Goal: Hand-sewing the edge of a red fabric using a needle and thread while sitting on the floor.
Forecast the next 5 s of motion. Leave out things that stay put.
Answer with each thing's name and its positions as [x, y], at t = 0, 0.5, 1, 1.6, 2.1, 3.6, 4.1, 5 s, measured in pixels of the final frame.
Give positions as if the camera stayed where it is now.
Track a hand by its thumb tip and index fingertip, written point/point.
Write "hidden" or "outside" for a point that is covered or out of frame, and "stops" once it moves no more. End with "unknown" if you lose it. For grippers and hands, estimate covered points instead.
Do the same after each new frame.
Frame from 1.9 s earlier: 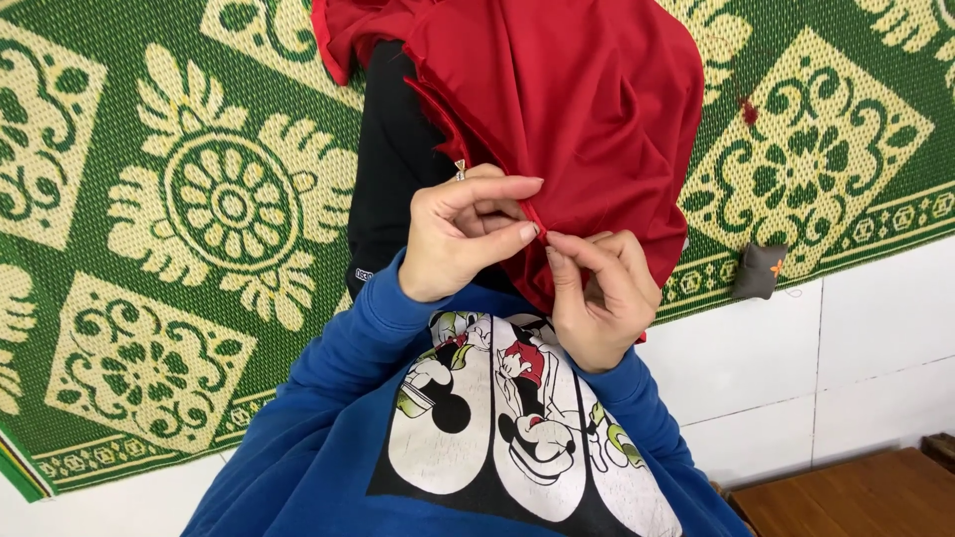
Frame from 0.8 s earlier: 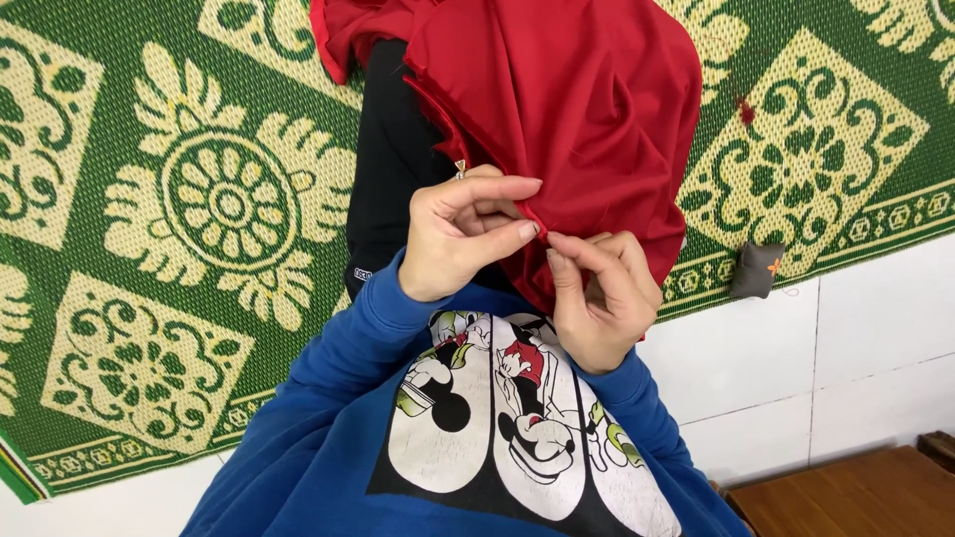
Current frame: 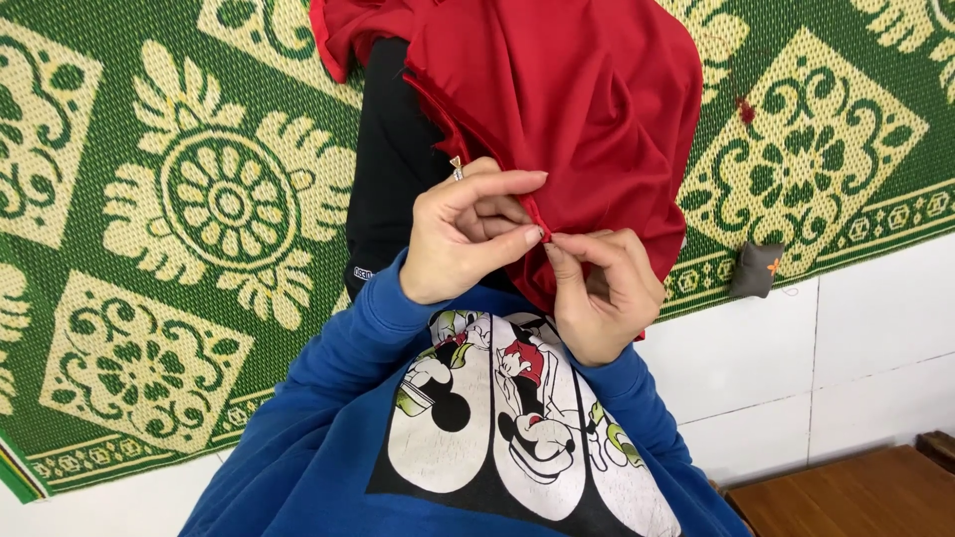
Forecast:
sewing needle with thread: [548, 239] [540, 229] [540, 232] [541, 240] [541, 234] [542, 231] [546, 224] [556, 202]
left hand: [539, 235]/[536, 175] [526, 220]/[523, 171] [532, 227]/[528, 175] [532, 235]/[535, 181] [524, 222]/[521, 177] [523, 233]/[523, 176] [546, 231]/[542, 170] [564, 230]/[541, 127]
right hand: [549, 234]/[557, 236] [555, 240]/[550, 228] [551, 243]/[548, 231] [555, 238]/[552, 238] [553, 236]/[549, 232] [550, 223]/[556, 227] [546, 216]/[555, 220] [654, 107]/[656, 109]

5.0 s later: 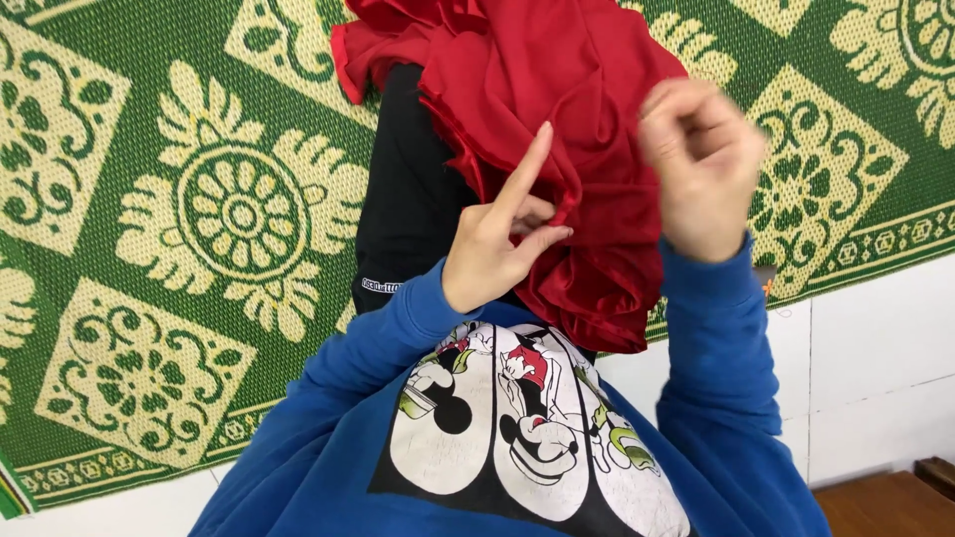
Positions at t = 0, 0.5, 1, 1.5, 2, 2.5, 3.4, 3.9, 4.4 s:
red fabric: [561, 134] [553, 129] [549, 134] [556, 137] [559, 137] [559, 134] [543, 125] [543, 130] [551, 132]
sewing needle with thread: [555, 208] [560, 196] [637, 139] [778, 88] [753, 44] [752, 25] [595, 271] [619, 269] [593, 261]
left hand: [563, 235]/[541, 136] [553, 222]/[523, 123] [565, 235]/[543, 128] [558, 244]/[545, 146] [568, 227]/[566, 214] [575, 228]/[563, 236] [525, 188]/[529, 179] [531, 220]/[535, 199] [536, 221]/[520, 171]
right hand: [645, 121]/[646, 122] [566, 199]/[573, 193] [662, 117]/[666, 115] [806, 26]/[800, 40] [770, 29]/[792, 28] outside/[786, 5] [600, 268]/[606, 279] [625, 265]/[630, 276] [600, 252]/[607, 255]

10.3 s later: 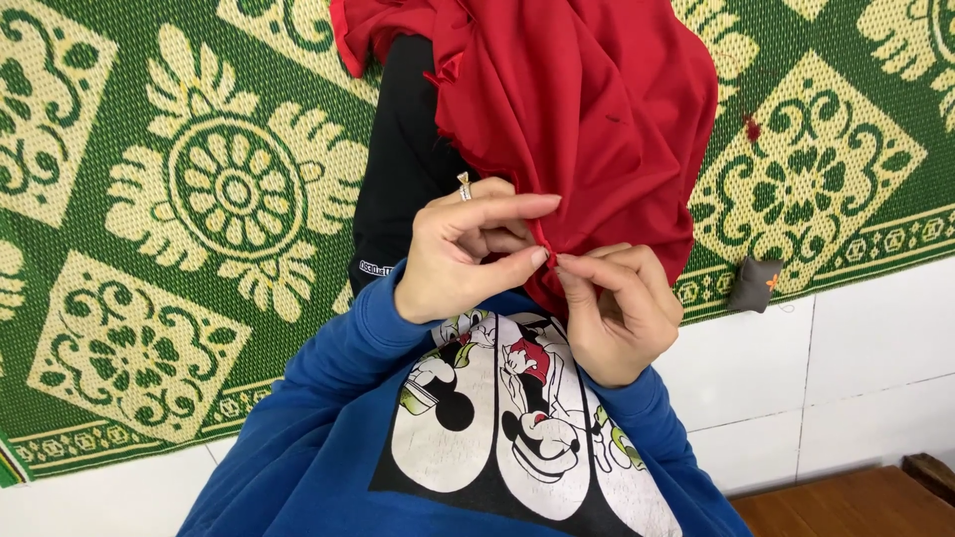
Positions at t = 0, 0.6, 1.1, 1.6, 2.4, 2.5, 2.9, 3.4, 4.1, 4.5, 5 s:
sewing needle with thread: [554, 261] [548, 251] [547, 257] [551, 249] [547, 245] [547, 246] [547, 245] [549, 249] [556, 216] [565, 205] [676, 139]
left hand: [545, 252]/[550, 196] [535, 239]/[533, 189] [538, 247]/[540, 196] [536, 237]/[537, 184] [539, 238]/[540, 184] [539, 240]/[539, 186] [535, 244]/[536, 192] [542, 248]/[550, 194] [551, 220]/[562, 187] [561, 226]/[576, 193] [561, 244]/[560, 179]
right hand: [557, 257]/[565, 259] [557, 256]/[556, 250] [560, 257]/[558, 258] [558, 253]/[559, 249] [559, 250]/[557, 247] [560, 249]/[556, 247] [557, 247]/[555, 248] [553, 232]/[560, 249] [552, 211]/[559, 223] [563, 201]/[573, 197] [702, 129]/[700, 136]

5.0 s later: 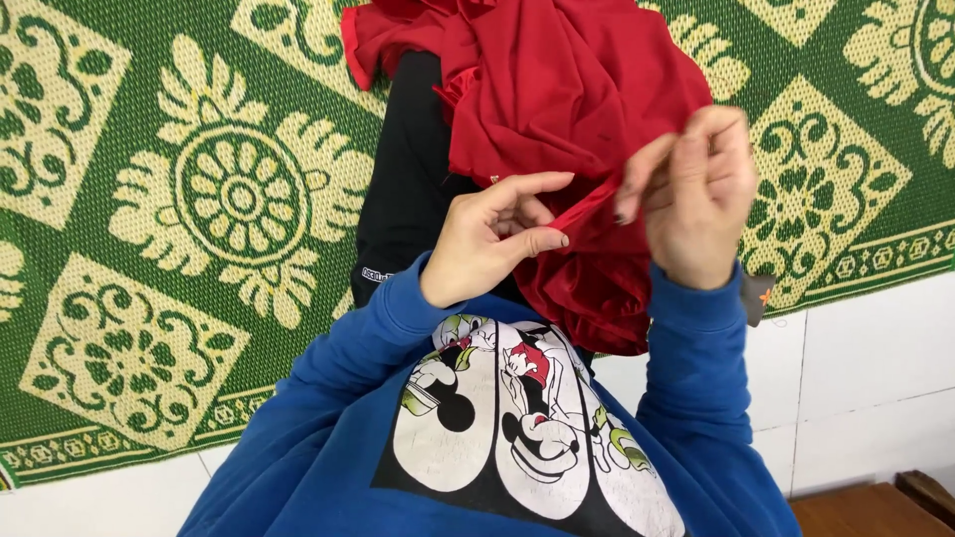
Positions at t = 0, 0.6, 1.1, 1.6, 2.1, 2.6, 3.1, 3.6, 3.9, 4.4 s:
red fabric: [564, 134] [568, 136] [569, 134] [569, 130] [565, 126] [596, 159] [585, 150] [577, 147] [588, 146] [588, 146]
sewing needle with thread: [675, 140] [722, 131] [796, 102] [762, 104] [618, 261] [779, 343] [641, 289] [625, 288] [600, 255] [594, 254]
left hand: [564, 241]/[563, 177] [560, 230]/[565, 209] [558, 232]/[561, 213] [563, 227]/[554, 225] [582, 214]/[604, 212] [658, 97]/[682, 122] [563, 33]/outside [584, 218]/[592, 188] [580, 237]/[589, 200] [580, 244]/[590, 200]
right hand: [699, 131]/[698, 138] [716, 119]/[734, 114] [817, 103]/[852, 73] [780, 90]/[795, 92] [627, 254]/[627, 262] [788, 336]/[800, 351] [648, 296]/[655, 287] [631, 287]/[634, 285] [599, 260]/[611, 248] [610, 268]/[605, 251]

